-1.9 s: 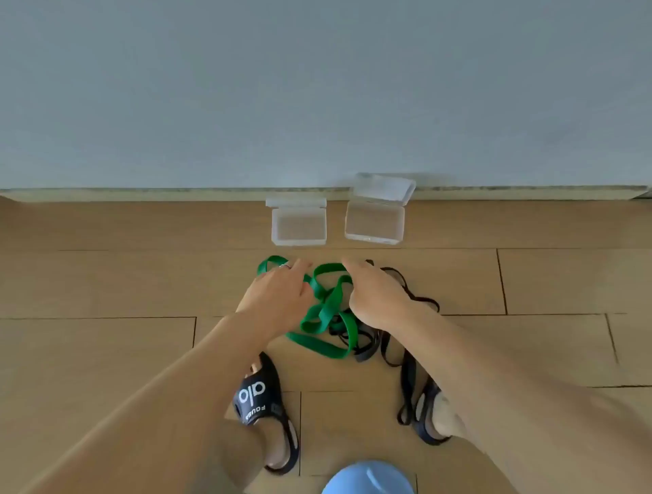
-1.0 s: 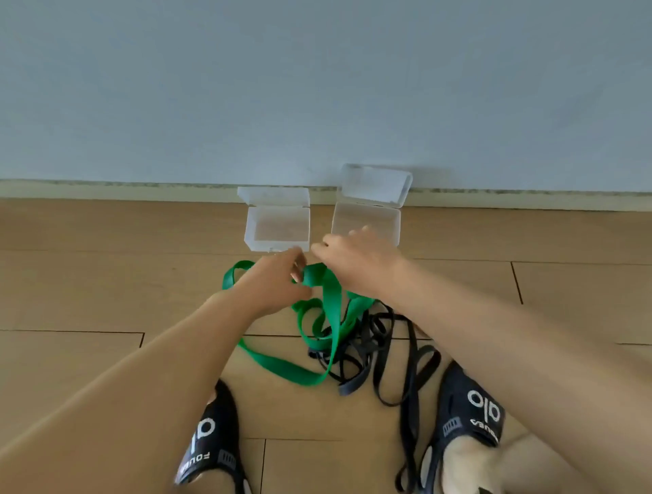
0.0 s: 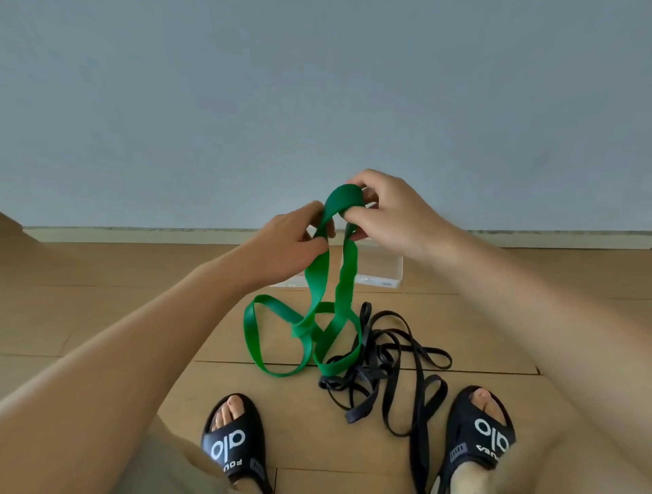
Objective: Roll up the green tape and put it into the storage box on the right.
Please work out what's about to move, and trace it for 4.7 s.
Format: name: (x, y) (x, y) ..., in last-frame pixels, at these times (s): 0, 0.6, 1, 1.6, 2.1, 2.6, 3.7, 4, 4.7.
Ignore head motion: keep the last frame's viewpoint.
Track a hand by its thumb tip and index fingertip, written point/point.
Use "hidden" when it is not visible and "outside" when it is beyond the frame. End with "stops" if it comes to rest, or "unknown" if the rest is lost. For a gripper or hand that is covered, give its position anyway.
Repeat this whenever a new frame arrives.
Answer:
green elastic band: (320, 283) (328, 276) (318, 275) (300, 294) (295, 277) (302, 271) (322, 265) (320, 259) (319, 256)
left hand: (324, 239)/(334, 231) (366, 239)/(359, 214) (354, 245)/(332, 217) (341, 232)/(331, 232) (354, 246)/(343, 237) (336, 237)/(334, 247) (327, 244)/(338, 219) (329, 219)/(319, 220) (330, 226)/(341, 229)
right hand: (347, 211)/(339, 198) (364, 219)/(343, 192) (343, 200)/(345, 192) (388, 196)/(377, 173) (328, 196)/(332, 207) (349, 189)/(359, 206) (355, 164)/(387, 203) (340, 160)/(360, 184) (347, 169)/(366, 185)

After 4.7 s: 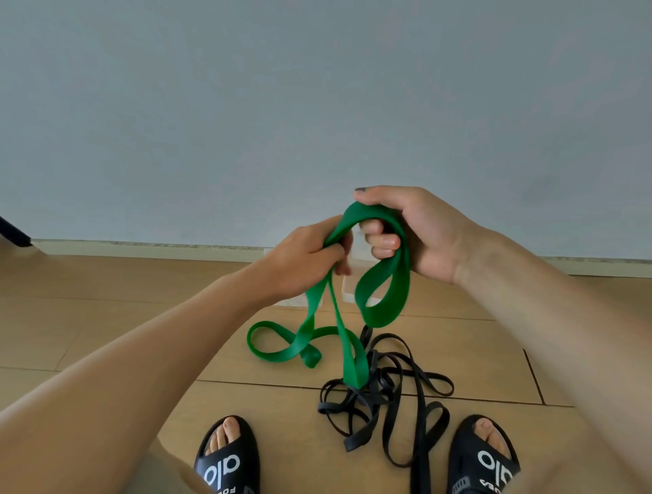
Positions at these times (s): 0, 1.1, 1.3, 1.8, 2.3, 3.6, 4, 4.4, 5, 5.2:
green elastic band: (324, 280) (314, 293) (344, 242) (325, 254) (344, 226) (341, 242) (338, 255) (343, 245) (343, 258) (339, 267)
left hand: (335, 249)/(346, 253) (353, 276)/(320, 283) (351, 255)/(322, 267) (349, 271)/(330, 266) (335, 246)/(310, 252) (354, 266)/(333, 261) (346, 220)/(330, 267) (327, 225)/(311, 276) (344, 276)/(352, 267) (349, 289)/(347, 273)
right hand: (352, 196)/(371, 212) (338, 213)/(366, 244) (359, 195)/(379, 227) (311, 221)/(338, 261) (373, 185)/(415, 212) (358, 199)/(398, 225) (337, 204)/(334, 257) (373, 190)/(414, 219) (344, 211)/(346, 268) (327, 228)/(369, 262)

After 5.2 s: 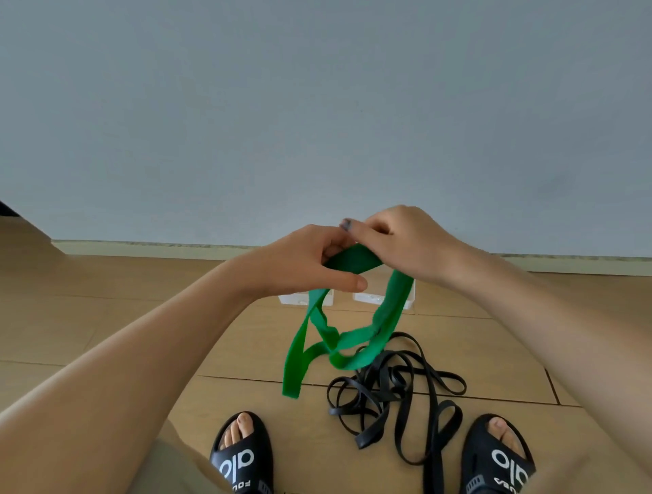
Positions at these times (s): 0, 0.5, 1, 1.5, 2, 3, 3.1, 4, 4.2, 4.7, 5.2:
green elastic band: (354, 261) (360, 246) (350, 249) (365, 235) (360, 238) (356, 224) (354, 239) (356, 241) (380, 288) (394, 271) (411, 281)
left hand: (365, 283)/(362, 267) (353, 263)/(334, 268) (372, 258)/(360, 270) (366, 251)/(333, 264) (354, 238)/(327, 253) (355, 251)/(335, 243) (366, 259)/(349, 249) (348, 268)/(326, 265) (361, 280)/(337, 270) (352, 273)/(330, 272) (307, 302)/(307, 288)
right hand: (342, 223)/(384, 256) (379, 208)/(422, 228) (341, 215)/(368, 262) (383, 197)/(408, 226) (362, 202)/(365, 257) (368, 201)/(384, 242) (340, 210)/(355, 252) (350, 211)/(359, 254) (327, 245)/(364, 263) (341, 228)/(358, 264) (357, 236)/(385, 246)

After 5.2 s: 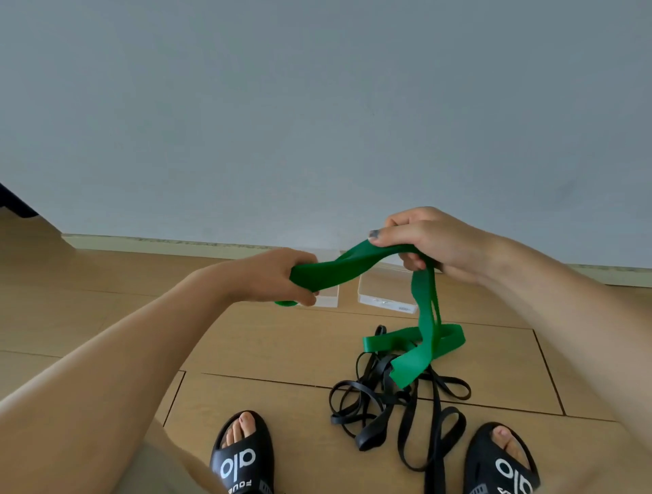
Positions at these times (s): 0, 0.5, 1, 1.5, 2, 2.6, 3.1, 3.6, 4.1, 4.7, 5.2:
green elastic band: (420, 285) (442, 278) (431, 285) (365, 375) (395, 342) (373, 374) (367, 365) (365, 354) (371, 342) (370, 337) (367, 337)
left hand: (315, 303)/(315, 289) (308, 249)/(302, 252) (298, 240)/(303, 234) (372, 254)/(343, 237) (382, 249)/(364, 226) (370, 248)/(358, 233) (363, 241)/(354, 223) (360, 230)/(353, 215) (343, 239)/(343, 222) (359, 229)/(357, 212) (360, 232)/(349, 213)
right hand: (367, 239)/(395, 250) (395, 229)/(406, 242) (385, 252)/(405, 269) (353, 213)/(353, 237) (360, 226)/(371, 227) (359, 225)/(361, 223) (352, 216)/(363, 221) (356, 204)/(356, 209) (334, 224)/(353, 246) (353, 213)/(349, 222) (359, 213)/(349, 220)

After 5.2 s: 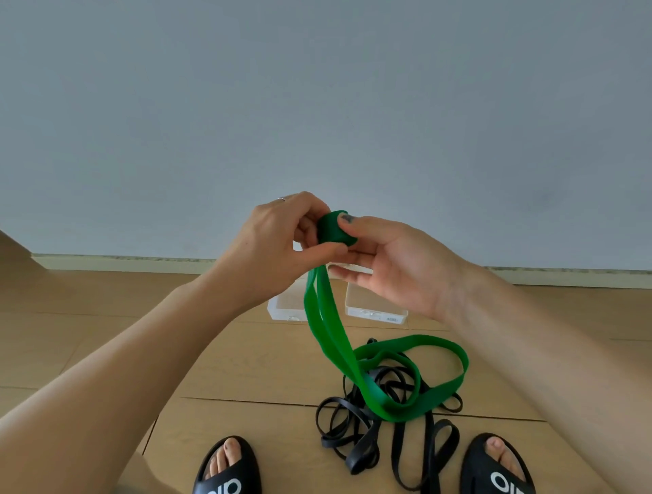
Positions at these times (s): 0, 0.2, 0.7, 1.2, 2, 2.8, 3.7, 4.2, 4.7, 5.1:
green elastic band: (351, 356) (355, 365) (356, 362) (358, 357) (359, 351) (354, 357) (355, 348) (399, 333) (384, 337) (386, 330)
left hand: (340, 246)/(329, 227) (342, 252)/(327, 242) (350, 252)/(339, 232) (350, 249)/(338, 235) (345, 251)/(346, 232) (346, 262)/(342, 244) (343, 261)/(346, 246) (331, 280)/(346, 247) (344, 261)/(341, 292) (338, 273)/(319, 292)
right hand: (339, 226)/(329, 233) (338, 233)/(354, 271) (327, 240)/(326, 257) (332, 234)/(318, 253) (339, 236)/(332, 241) (333, 248)/(321, 249) (364, 194)/(317, 240) (327, 249)/(350, 286) (307, 293)/(354, 267) (337, 310)/(338, 282)

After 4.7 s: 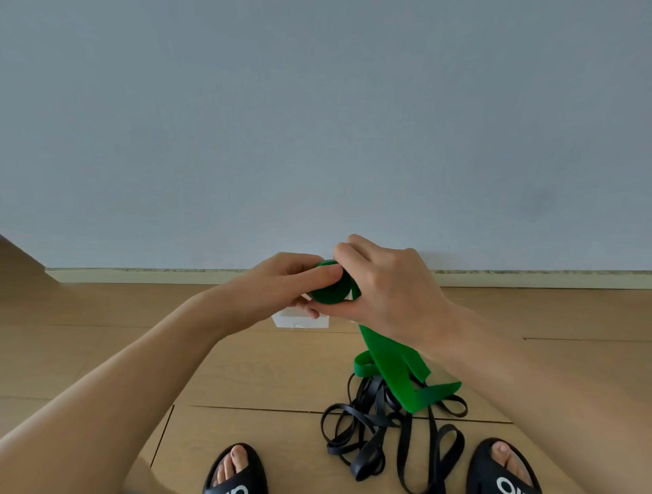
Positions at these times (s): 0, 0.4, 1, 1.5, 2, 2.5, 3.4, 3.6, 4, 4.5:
green elastic band: (379, 341) (380, 334) (382, 327) (382, 338) (364, 334) (369, 336) (375, 340) (366, 329) (379, 332) (376, 309)
left hand: (339, 269)/(337, 299) (334, 281)/(316, 300) (336, 280)/(325, 279) (351, 318)/(344, 285) (340, 291)/(339, 276) (343, 298)/(342, 281) (352, 318)/(347, 295) (348, 302)/(350, 283) (349, 307)/(344, 291) (340, 280)/(333, 260)
right hand: (305, 301)/(349, 275) (334, 316)/(334, 289) (327, 263)/(326, 283) (324, 297)/(341, 280) (323, 261)/(306, 288) (312, 270)/(328, 293) (313, 290)/(328, 299) (326, 279)/(326, 298) (316, 280)/(332, 296) (332, 265)/(315, 285)

